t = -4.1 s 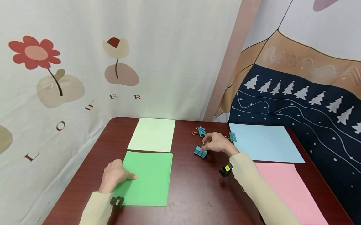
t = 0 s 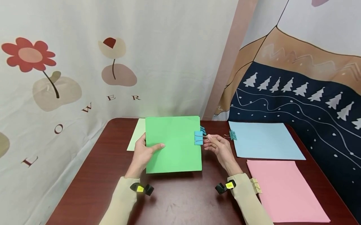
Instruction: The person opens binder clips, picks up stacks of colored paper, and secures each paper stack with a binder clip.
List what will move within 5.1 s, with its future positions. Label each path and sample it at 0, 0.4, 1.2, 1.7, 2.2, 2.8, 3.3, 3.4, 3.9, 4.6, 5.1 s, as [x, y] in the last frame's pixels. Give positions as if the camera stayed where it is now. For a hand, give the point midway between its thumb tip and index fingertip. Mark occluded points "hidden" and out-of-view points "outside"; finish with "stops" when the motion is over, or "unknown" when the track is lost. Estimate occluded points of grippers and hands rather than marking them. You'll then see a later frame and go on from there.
bright green paper stack: [174, 144] [168, 148] [150, 161] [146, 169] [143, 176] [142, 179] stops
blue binder clip: [199, 138] [192, 144] [176, 156] [170, 163] [167, 170] stops
left hand: [155, 139] [147, 140] [129, 152] [124, 160] [121, 166] [117, 173] [117, 159] [119, 155] [129, 139] [137, 131] [139, 135]
right hand: [203, 136] [196, 143] [179, 156] [173, 163] [169, 169] [169, 173] [173, 162] [174, 159] [186, 141] [192, 128] [190, 129]

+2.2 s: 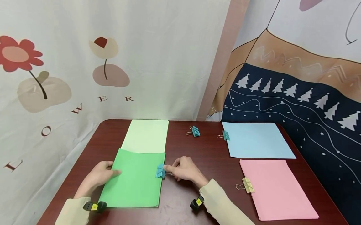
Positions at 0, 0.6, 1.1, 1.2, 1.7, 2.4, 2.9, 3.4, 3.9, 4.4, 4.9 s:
left hand: [113, 168] [109, 176] [109, 162] [111, 157] [122, 141] [130, 133] [132, 137] [132, 138] [131, 135] [128, 137] [128, 137]
right hand: [163, 171] [162, 174] [166, 164] [168, 160] [180, 142] [186, 128] [184, 130] [190, 124] [196, 127] [195, 131] [195, 133]

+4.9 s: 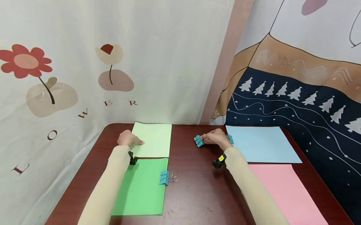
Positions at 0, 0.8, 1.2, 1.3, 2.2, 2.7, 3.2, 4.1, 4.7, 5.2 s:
pale green paper stack: [149, 139] [151, 138] [151, 134] [152, 133] [162, 138] [164, 140] [167, 140] [166, 140] [156, 135] [149, 133]
blue binder clip: [199, 141] [202, 139] [202, 136] [202, 136] [198, 135] [198, 136] [195, 139] [189, 137] [178, 132] [172, 129]
left hand: [132, 141] [133, 137] [135, 133] [135, 133] [144, 139] [148, 140] [150, 141] [147, 139] [135, 135] [129, 133]
right hand: [198, 136] [202, 136] [203, 132] [203, 132] [200, 133] [202, 135] [198, 138] [191, 136] [182, 131] [174, 129]

